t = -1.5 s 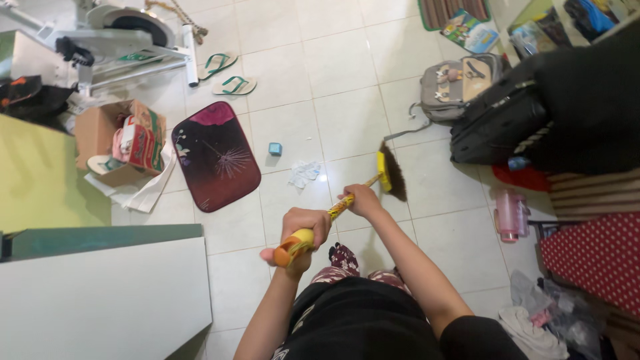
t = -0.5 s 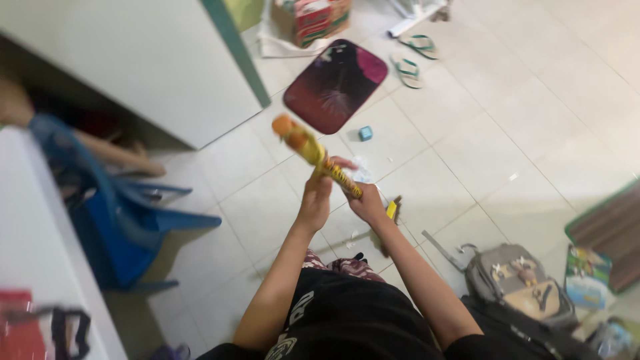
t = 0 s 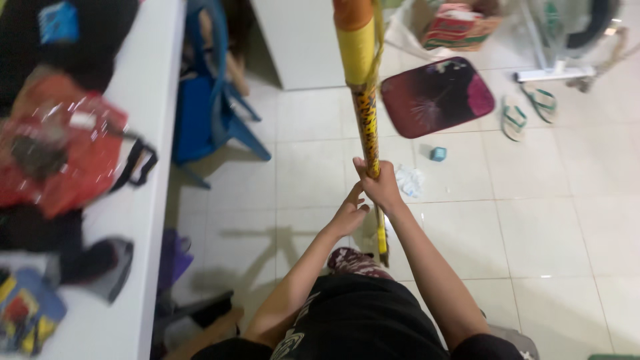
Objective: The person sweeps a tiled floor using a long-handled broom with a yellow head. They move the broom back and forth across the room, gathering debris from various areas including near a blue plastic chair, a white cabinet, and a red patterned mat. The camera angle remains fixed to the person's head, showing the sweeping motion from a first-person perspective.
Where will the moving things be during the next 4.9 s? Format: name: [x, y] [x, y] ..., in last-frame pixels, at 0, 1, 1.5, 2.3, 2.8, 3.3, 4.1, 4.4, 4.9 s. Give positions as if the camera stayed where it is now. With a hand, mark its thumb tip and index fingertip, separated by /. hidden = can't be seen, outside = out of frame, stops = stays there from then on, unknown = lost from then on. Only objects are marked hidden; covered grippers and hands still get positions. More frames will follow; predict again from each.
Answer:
long-handled broom with yellow head: [374, 175] [302, 240] [322, 241] [308, 230] [272, 190] [259, 163] [278, 141] [287, 126] [284, 142]
left hand: [368, 206]/[368, 178] [297, 242]/[298, 236] [319, 238]/[309, 235] [309, 230]/[298, 227] [286, 194]/[276, 188] [270, 175]/[265, 163] [285, 155]/[278, 148] [297, 143]/[290, 135] [293, 153]/[286, 151]
right hand: [354, 159]/[365, 179] [307, 230]/[318, 238] [373, 207]/[392, 217] [343, 200]/[366, 211] [316, 157]/[335, 174] [293, 163]/[303, 178] [301, 129]/[309, 145] [325, 96]/[336, 116] [311, 107]/[324, 127]

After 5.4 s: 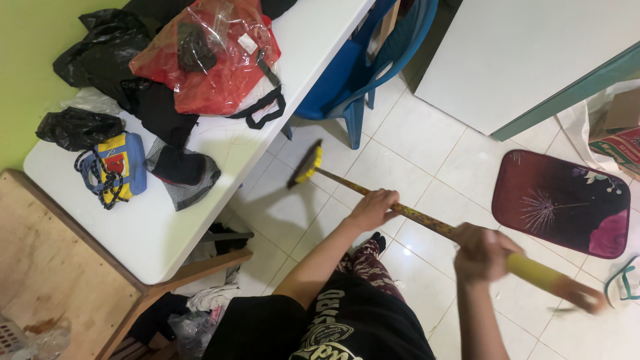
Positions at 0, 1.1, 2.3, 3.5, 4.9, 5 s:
long-handled broom with yellow head: [402, 210] [404, 210] [413, 198] [366, 208] [508, 215] [532, 215]
left hand: [400, 213]/[393, 206] [400, 211]/[394, 202] [404, 200]/[395, 193] [366, 205]/[359, 197] [488, 217]/[482, 207] [507, 216]/[501, 206]
right hand: [487, 233]/[488, 258] [478, 218]/[488, 241] [481, 196]/[505, 207] [430, 224]/[440, 235] [637, 236]/outside outside

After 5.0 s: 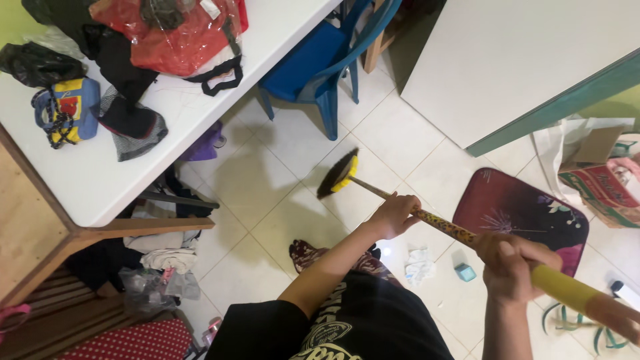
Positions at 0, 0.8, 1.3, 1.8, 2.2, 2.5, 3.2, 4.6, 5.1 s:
long-handled broom with yellow head: [424, 216] [380, 175] [390, 184] [388, 193] [431, 204] [392, 193] [305, 189] [275, 207] [279, 202]
left hand: [418, 219]/[415, 208] [369, 178]/[370, 170] [387, 191]/[382, 184] [382, 197]/[378, 189] [421, 205]/[416, 196] [388, 195]/[383, 185] [314, 191]/[305, 183] [288, 204]/[278, 203] [286, 198]/[276, 201]
right hand: [508, 251]/[512, 272] [433, 203]/[434, 224] [466, 189]/[465, 210] [462, 205]/[472, 227] [516, 231]/[523, 236] [499, 207]/[508, 222] [363, 169]/[384, 178] [295, 182]/[319, 182] [302, 162]/[325, 162]

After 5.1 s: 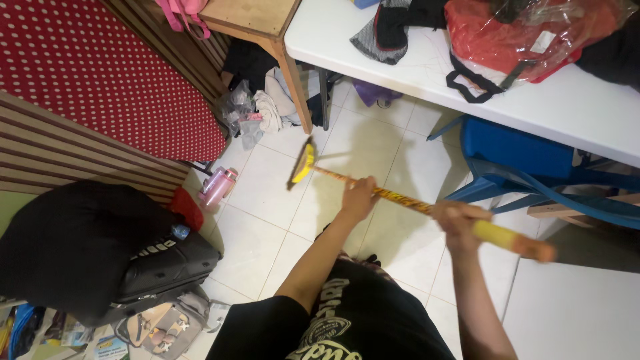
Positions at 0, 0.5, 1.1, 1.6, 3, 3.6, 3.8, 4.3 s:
long-handled broom with yellow head: [383, 194] [412, 208] [333, 171] [333, 174] [395, 188] [430, 211] [420, 207] [463, 237]
left hand: [379, 195]/[373, 187] [407, 211]/[401, 202] [334, 178]/[329, 168] [341, 185]/[339, 178] [391, 196]/[393, 184] [422, 216]/[421, 203] [410, 211]/[411, 200] [451, 241]/[451, 231]
right hand: [450, 208]/[458, 229] [488, 228]/[495, 253] [385, 176]/[388, 196] [363, 180]/[357, 196] [438, 213]/[431, 235] [498, 263]/[480, 281] [468, 242]/[459, 265] [544, 301]/[532, 325]

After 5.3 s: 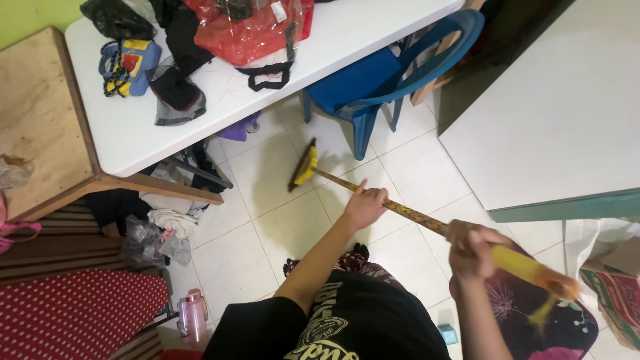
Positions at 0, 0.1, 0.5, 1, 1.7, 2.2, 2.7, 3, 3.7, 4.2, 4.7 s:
long-handled broom with yellow head: [392, 205] [388, 205] [427, 221] [383, 208] [388, 246] [392, 288] [420, 271] [440, 306] [460, 325] [483, 346] [455, 288]
left hand: [387, 207]/[383, 199] [384, 207]/[379, 198] [419, 223]/[416, 212] [378, 210]/[377, 200] [385, 248]/[390, 239] [385, 281]/[394, 274] [409, 259]/[416, 253] [422, 293]/[429, 286] [440, 305]/[450, 299] [459, 324]/[471, 319] [436, 281]/[443, 272]
right hand: [473, 233]/[475, 253] [459, 232]/[463, 253] [515, 250]/[514, 275] [444, 240]/[444, 263] [454, 342]/outside outside [450, 358]/outside outside outside outside outside

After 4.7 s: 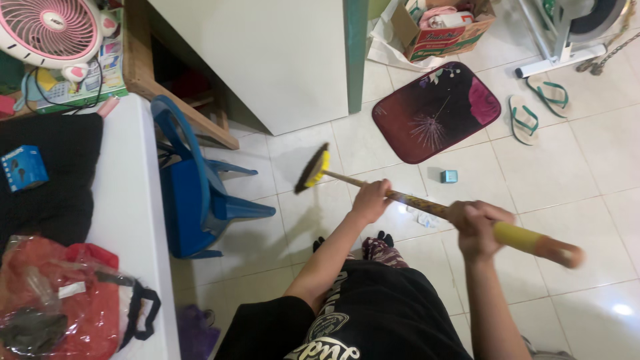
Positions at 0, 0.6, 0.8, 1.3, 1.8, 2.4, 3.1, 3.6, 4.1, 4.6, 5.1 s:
long-handled broom with yellow head: [397, 196] [320, 189] [326, 195] [364, 222] [459, 294] [422, 272] [496, 307] [472, 287] [438, 248] [407, 224] [391, 193]
left hand: [393, 198]/[387, 190] [324, 189]/[321, 177] [330, 196]/[326, 187] [362, 222]/[360, 212] [445, 278]/[442, 267] [412, 258]/[404, 250] [480, 294]/[468, 277] [456, 279]/[451, 266] [432, 246]/[428, 233] [405, 232]/[405, 218] [387, 199]/[389, 188]
right hand: [470, 211]/[479, 234] [356, 208]/[359, 223] [357, 218]/[363, 237] [412, 261]/[417, 284] outside [516, 336]/[518, 357] outside outside [541, 329]/[538, 350] [461, 271]/[461, 295] [434, 238]/[426, 256]

